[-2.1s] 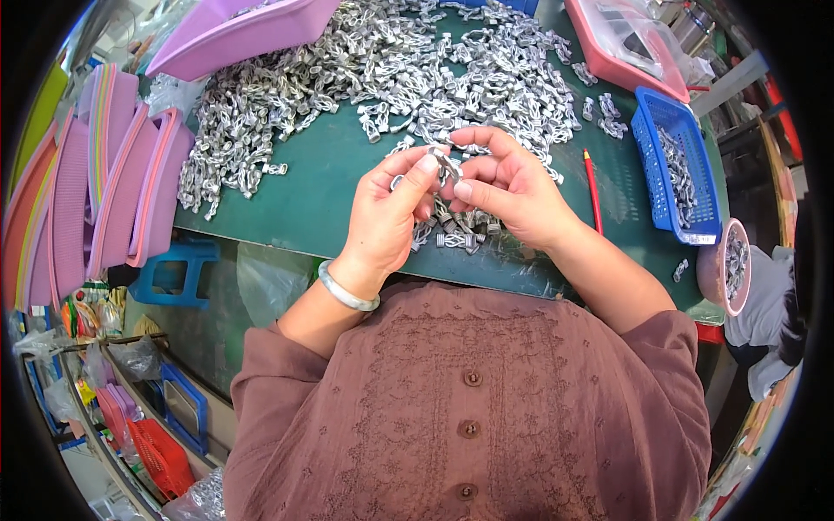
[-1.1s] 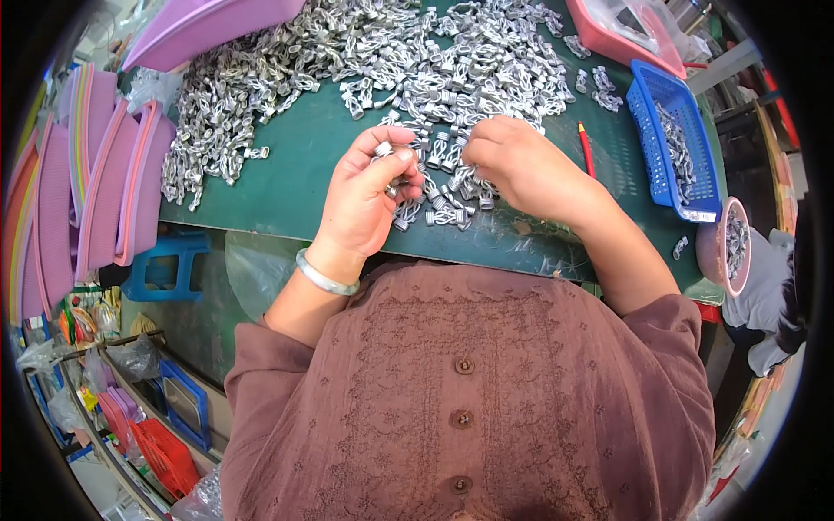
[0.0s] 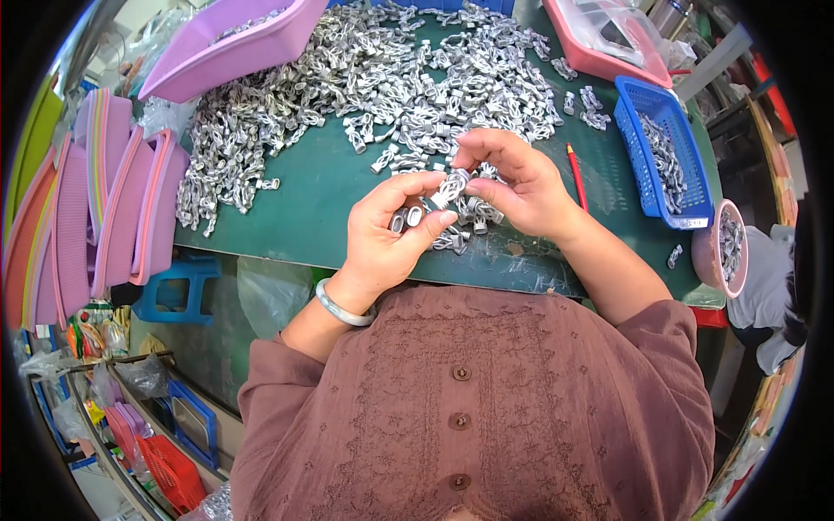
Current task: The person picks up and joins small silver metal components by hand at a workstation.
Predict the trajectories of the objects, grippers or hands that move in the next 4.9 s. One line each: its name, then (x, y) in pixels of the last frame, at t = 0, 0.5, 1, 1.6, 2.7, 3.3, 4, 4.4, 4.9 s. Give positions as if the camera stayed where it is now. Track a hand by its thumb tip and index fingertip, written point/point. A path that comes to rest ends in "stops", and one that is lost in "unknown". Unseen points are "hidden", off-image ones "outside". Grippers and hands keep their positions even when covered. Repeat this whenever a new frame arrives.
handful of silver metal components: (407, 219) (392, 210) (398, 206) (431, 216) (420, 211) (394, 195) (422, 207) (420, 207) (406, 191)
silver metal component: (450, 189) (442, 184) (440, 185) (455, 198) (445, 182) (400, 183) hidden hidden hidden
left hand: (448, 218)/(439, 178) (431, 204)/(429, 168) (439, 200)/(432, 176) (464, 204)/(452, 192) (425, 170)/(446, 169) (385, 164)/(404, 148) (463, 205)/(458, 205) (463, 209)/(461, 195) (446, 177)/(444, 187)
right hand: (469, 187)/(460, 140) (469, 193)/(464, 161) (468, 189)/(462, 182) (465, 192)/(456, 185) (458, 194)/(456, 158) (481, 205)/(470, 198) (476, 204)/(455, 155) (473, 191)/(459, 174) (468, 187)/(453, 161)

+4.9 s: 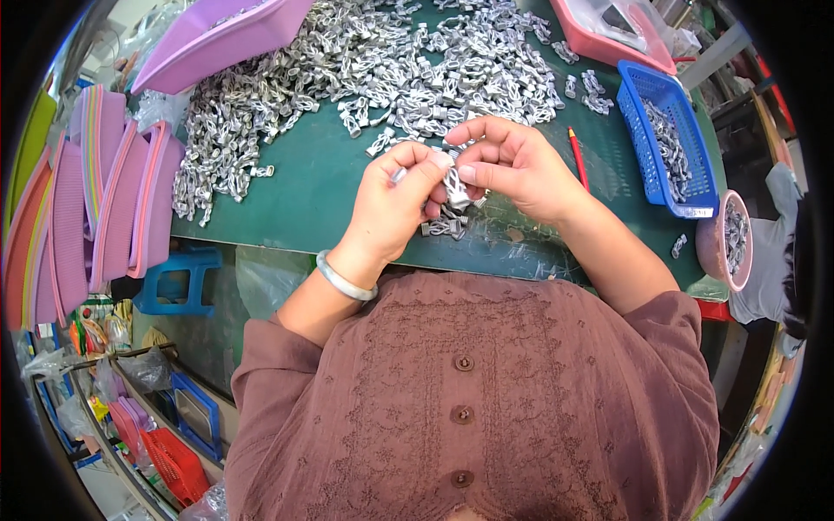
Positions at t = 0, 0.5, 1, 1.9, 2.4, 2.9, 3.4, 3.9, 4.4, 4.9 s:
handful of silver metal components: (401, 175) (412, 189) (416, 192) (397, 182) (413, 196) (409, 198) (389, 169) (392, 169) (416, 194) (400, 187)
silver metal component: (453, 184) (438, 161) (439, 162) hidden hidden hidden hidden hidden hidden hidden
silver metal component: hidden hidden hidden (445, 173) (454, 182) (444, 168) (439, 164) (438, 162) (438, 166) (406, 173)
left hand: (443, 160)/(440, 171) (421, 147)/(422, 160) (419, 148)/(434, 138) (438, 187)/(429, 166) (455, 190)/(443, 178) (430, 155)/(423, 170) (421, 150)/(419, 157) (417, 148)/(418, 153) (412, 144)/(433, 145) (398, 153)/(409, 139)
right hand: (465, 170)/(450, 143) (465, 164)/(450, 153) (455, 183)/(454, 133) (460, 183)/(455, 168) (463, 182)/(456, 168) (466, 162)/(444, 149) (462, 168)/(442, 142) (461, 168)/(443, 142) (457, 189)/(448, 135) (479, 184)/(471, 180)

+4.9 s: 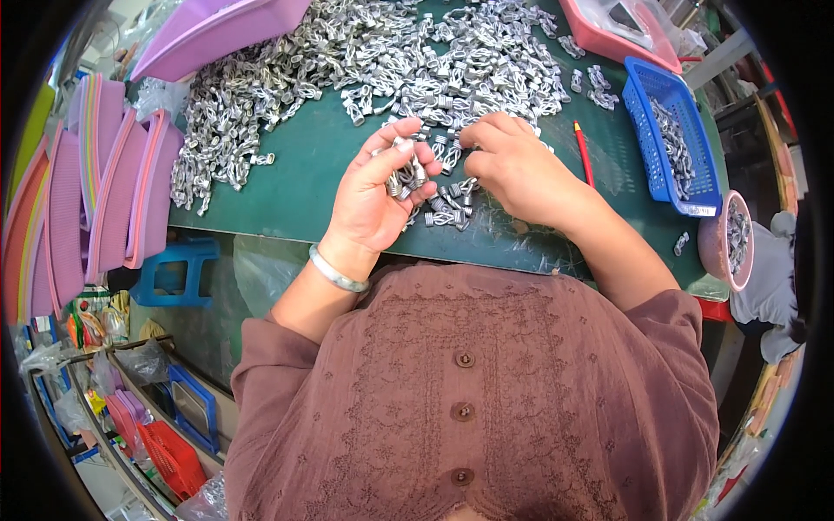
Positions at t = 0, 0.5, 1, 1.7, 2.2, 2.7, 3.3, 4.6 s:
handful of silver metal components: (404, 176) (416, 179) (415, 177) (421, 184) (421, 183) (409, 179) (390, 185) (241, 275)
silver metal component: hidden (458, 163) (454, 160) (448, 158) (447, 156) (447, 157) (729, 143) hidden
left hand: (403, 141)/(414, 128) (464, 184)/(457, 152) (459, 176)/(454, 155) (432, 139)/(437, 150) (432, 137)/(437, 149) (424, 147)/(428, 147) (393, 155)/(401, 143) (231, 261)/(229, 254)
right hand: (485, 175)/(476, 171) (468, 167)/(458, 156) (466, 171)/(458, 166) (477, 161)/(447, 138) (479, 162)/(448, 133) (465, 175)/(453, 149) (733, 158)/(733, 143) (595, 118)/(588, 90)

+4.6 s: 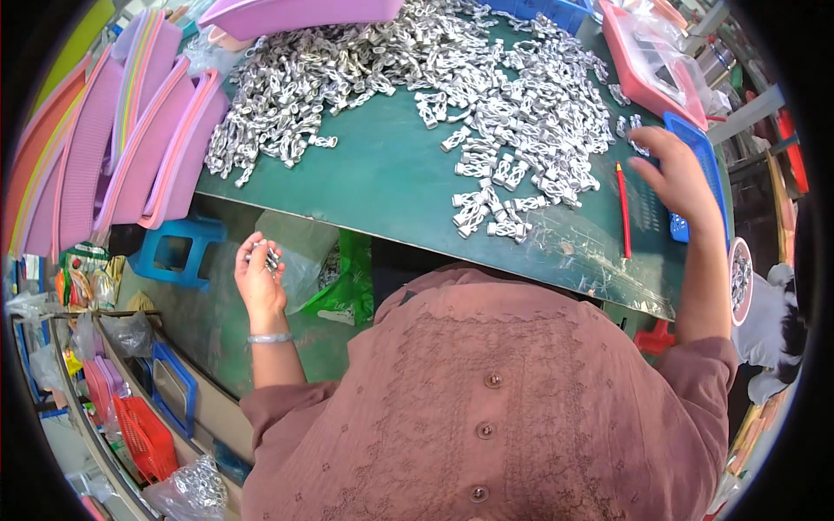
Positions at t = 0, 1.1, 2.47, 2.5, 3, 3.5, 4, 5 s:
silver metal component: hidden (485, 195) (488, 183) (488, 184) (488, 178) (491, 184) (496, 183) (489, 210)
left hand: (260, 241)/(258, 234) (488, 212)/(488, 179) (470, 174)/(481, 169) (469, 173)/(481, 172) (469, 177)/(479, 164) (469, 175)/(482, 186) (468, 178)/(477, 188) (472, 189)/(471, 202)
right hand: (638, 162)/(636, 137) (490, 203)/(492, 196) (508, 207)/(499, 178) (508, 209)/(498, 179) (511, 195)/(501, 170) (516, 191)/(498, 167) (520, 186)/(501, 165) (507, 223)/(503, 208)

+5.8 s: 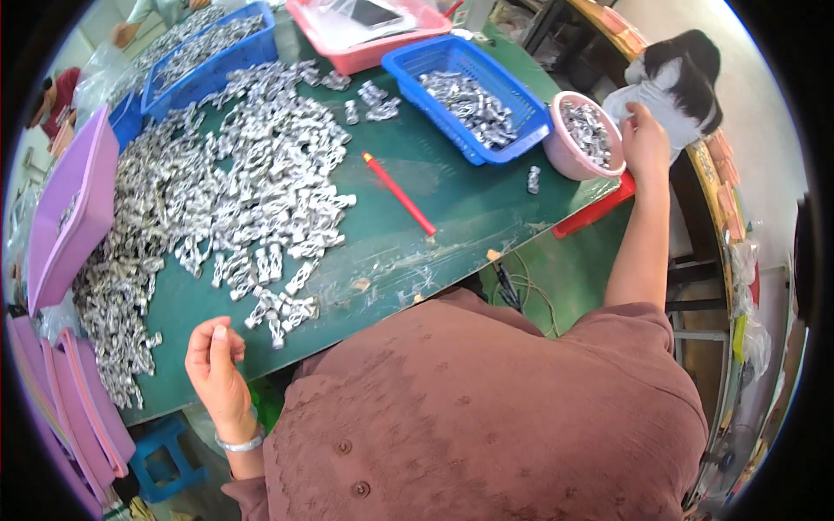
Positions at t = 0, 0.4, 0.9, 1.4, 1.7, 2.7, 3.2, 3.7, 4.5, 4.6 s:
silver metal component: hidden hidden hidden (267, 307) (265, 303) (260, 298) (247, 305) (248, 334) stops
left hand: (218, 326)/(226, 322) (231, 342)/(234, 333) (258, 346)/(256, 337) (273, 320)/(261, 308) (270, 315)/(262, 308) (235, 296)/(244, 286) (223, 306)/(234, 278) (273, 319)/(264, 302) stops
right hand: (622, 116)/(624, 104) (328, 280)/(317, 269) (285, 309)/(274, 310) (274, 311)/(272, 305) (271, 312)/(267, 306) (270, 292)/(265, 283) (278, 290)/(267, 282) (299, 307)/(291, 307) (287, 309)/(262, 289) (286, 306)/(261, 286)

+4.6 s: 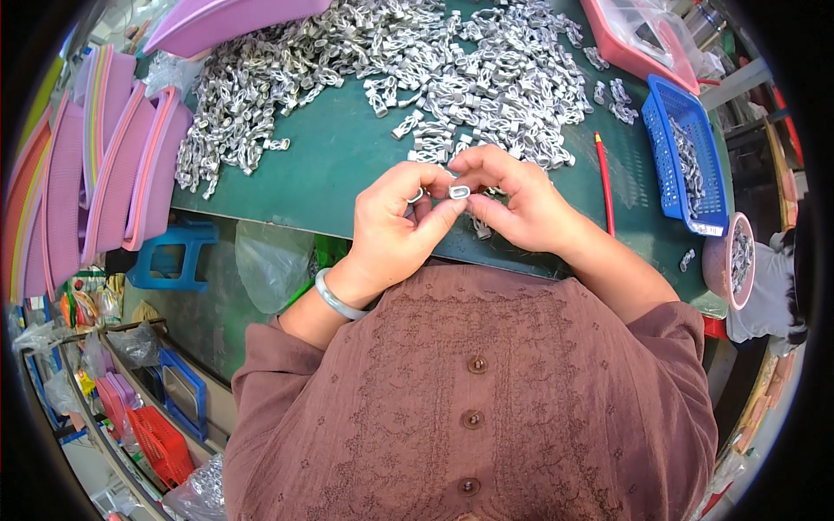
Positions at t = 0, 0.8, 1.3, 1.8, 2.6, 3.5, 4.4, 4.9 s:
silver metal component: (414, 195) (418, 207) (406, 181) (414, 198) (433, 205) (424, 211) (404, 202) (414, 212)
silver metal component: (459, 193) (450, 184) (450, 172) (430, 184) (441, 201) hidden hidden hidden
silver metal component: hidden (479, 222) (479, 222) (479, 222) (474, 199) (457, 186) (420, 191) (426, 186)
left hand: (454, 198)/(451, 183) (437, 165)/(441, 175) (436, 163)/(441, 145) (415, 162)/(433, 143) (477, 214)/(467, 198) (441, 166)/(446, 184) (407, 156)/(431, 172) (425, 178)/(431, 153)
right hand: (467, 201)/(459, 167) (479, 177)/(458, 161) (467, 184)/(461, 158) (489, 222)/(479, 189) (483, 204)/(468, 175) (478, 189)/(453, 158) (488, 187)/(490, 167) (490, 194)/(488, 178)

